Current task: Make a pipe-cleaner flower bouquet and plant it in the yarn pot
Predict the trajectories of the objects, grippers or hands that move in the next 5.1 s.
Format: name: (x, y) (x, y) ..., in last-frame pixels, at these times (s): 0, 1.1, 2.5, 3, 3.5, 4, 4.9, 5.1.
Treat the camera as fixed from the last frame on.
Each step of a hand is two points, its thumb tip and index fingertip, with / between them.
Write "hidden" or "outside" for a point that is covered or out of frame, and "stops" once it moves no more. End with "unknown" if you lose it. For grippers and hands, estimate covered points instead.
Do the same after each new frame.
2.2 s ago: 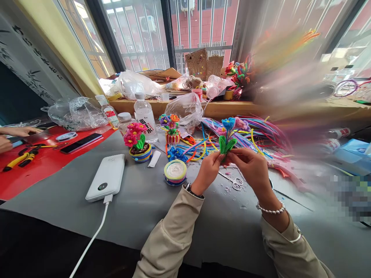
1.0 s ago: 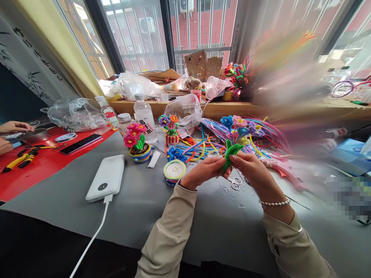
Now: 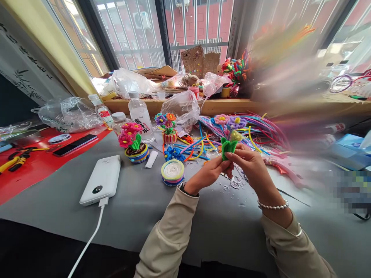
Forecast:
pipe-cleaner flower bouquet: (231, 139) (237, 141) (237, 142) (234, 141) (235, 142) (237, 145) (241, 148) (238, 143)
left hand: (232, 161)/(231, 170) (229, 164)/(241, 174) (232, 166)/(232, 171) (232, 169)/(235, 171) (232, 169)/(237, 173) (233, 168)/(234, 175) (235, 172)/(234, 178) (232, 162)/(233, 166)
right hand: (227, 154)/(227, 166) (236, 158)/(234, 169) (230, 159)/(237, 171) (233, 161)/(231, 173) (230, 163)/(232, 175) (231, 163)/(231, 174) (232, 169)/(230, 177) (231, 160)/(225, 164)

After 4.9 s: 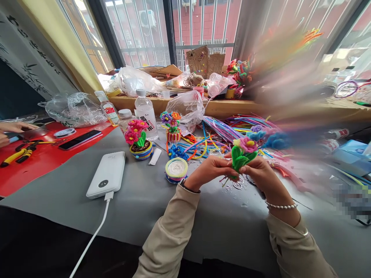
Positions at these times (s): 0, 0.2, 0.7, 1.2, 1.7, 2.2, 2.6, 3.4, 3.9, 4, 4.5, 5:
pipe-cleaner flower bouquet: (246, 149) (244, 144) (246, 148) (229, 132) (221, 131) (236, 137) (237, 138) (233, 137) (235, 136) (235, 136) (227, 134) (235, 136)
left hand: (240, 173)/(238, 178) (237, 163)/(237, 167) (226, 156)/(225, 150) (232, 154)/(234, 157) (224, 151)/(225, 156) (229, 154)/(228, 161) (228, 154)/(231, 155) (225, 154)/(229, 153) (226, 155)/(231, 155) (226, 155)/(230, 157) (224, 153)/(228, 152) (226, 155)/(229, 158)
right hand: (237, 169)/(234, 177) (236, 160)/(229, 165) (231, 157)/(225, 149) (241, 149)/(229, 146) (262, 146)/(261, 151) (237, 161)/(238, 162) (235, 161)/(236, 163) (229, 149)/(232, 144) (229, 152)/(224, 146) (228, 153)/(223, 146) (228, 154)/(231, 145) (226, 150)/(224, 144)

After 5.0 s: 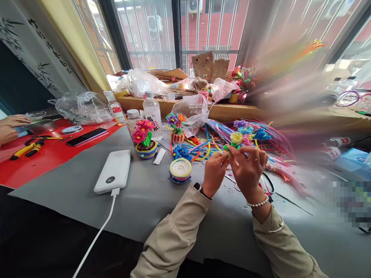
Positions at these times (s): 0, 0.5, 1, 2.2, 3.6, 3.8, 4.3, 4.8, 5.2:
pipe-cleaner flower bouquet: (239, 139) (232, 136) (232, 138) (241, 143) (248, 150) (248, 150) (244, 143) (232, 137) (213, 132)
left hand: (229, 157)/(232, 161) (228, 155)/(231, 160) (232, 155)/(231, 164) (239, 162)/(238, 171) (243, 170)/(240, 181) (243, 170)/(240, 180) (239, 162)/(237, 170) (226, 154)/(230, 155) (219, 146)/(221, 149)
right hand: (230, 152)/(228, 146) (231, 154)/(227, 147) (239, 149)/(239, 141) (249, 149)/(248, 142) (250, 153)/(249, 152) (248, 154)/(247, 155) (247, 155)/(244, 147) (245, 160)/(236, 150) (242, 166)/(241, 168)

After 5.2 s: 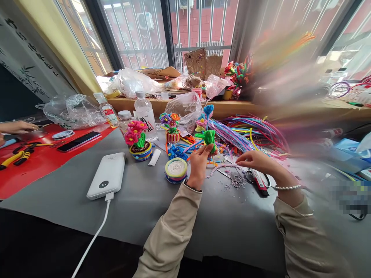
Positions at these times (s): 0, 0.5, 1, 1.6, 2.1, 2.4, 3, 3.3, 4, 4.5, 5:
pipe-cleaner flower bouquet: (207, 130) (210, 129) (208, 128) (211, 129) (214, 131) (217, 133) (224, 137) (226, 137) (230, 137) (234, 138) (237, 139)
thin binding wire: hidden hidden (229, 153) (232, 157) (234, 143) (234, 143) (225, 154) hidden hidden hidden hidden
left hand: (213, 144)/(215, 147) (215, 146)/(217, 147) (214, 145)/(215, 145) (215, 146)/(218, 148) (219, 148)/(221, 149) (221, 149)/(222, 153) (221, 152)/(224, 156) (224, 153)/(225, 159) (228, 156)/(230, 159) (225, 155)/(228, 158) (228, 156)/(231, 160)
right hand: (237, 163)/(237, 165) (226, 164)/(226, 164) (230, 152)/(230, 154) (236, 161)/(235, 163) (234, 144)/(235, 141) (237, 144)/(231, 146) (222, 152)/(226, 161) (223, 150)/(225, 155) (225, 151)/(231, 160) (222, 153)/(225, 158) (223, 153)/(224, 153)

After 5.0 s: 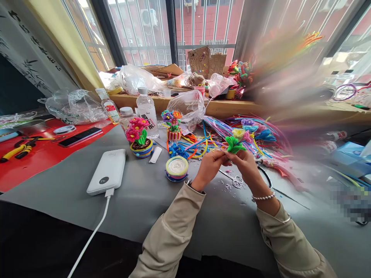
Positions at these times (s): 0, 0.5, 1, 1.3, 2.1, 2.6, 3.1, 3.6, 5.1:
left hand: (230, 156)/(233, 160) (236, 159)/(235, 167) (237, 162)/(235, 169) (236, 161)/(236, 166) (235, 158)/(236, 161) (230, 156)/(231, 160) (232, 157)/(231, 162) (227, 156)/(231, 158) (227, 154)/(232, 156)
right hand: (225, 152)/(225, 153) (228, 156)/(221, 151) (229, 159)/(219, 154) (230, 158)/(224, 152) (229, 157)/(229, 155) (230, 155)/(230, 156) (229, 155)/(229, 158) (228, 154)/(228, 156) (231, 156)/(232, 160)

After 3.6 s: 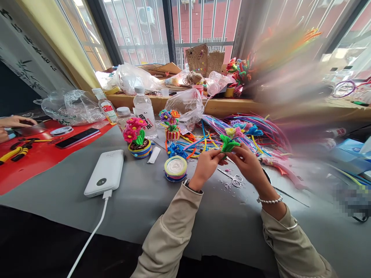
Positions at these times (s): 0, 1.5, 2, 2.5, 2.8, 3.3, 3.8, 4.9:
pipe-cleaner flower bouquet: (232, 137) (235, 137) (252, 150) (264, 166) (268, 175) (259, 167) (229, 132) (257, 156)
thin binding wire: hidden hidden hidden hidden (247, 166) (229, 153) hidden hidden
left hand: (226, 155)/(230, 157) (226, 153)/(231, 155) (238, 165)/(236, 171) (244, 178)/(241, 183) (241, 181)/(244, 185) (234, 172)/(234, 180) (220, 154)/(222, 160) (245, 173)/(242, 179)
right hand: (227, 153)/(227, 155) (230, 155)/(232, 159) (240, 162)/(243, 165) unknown

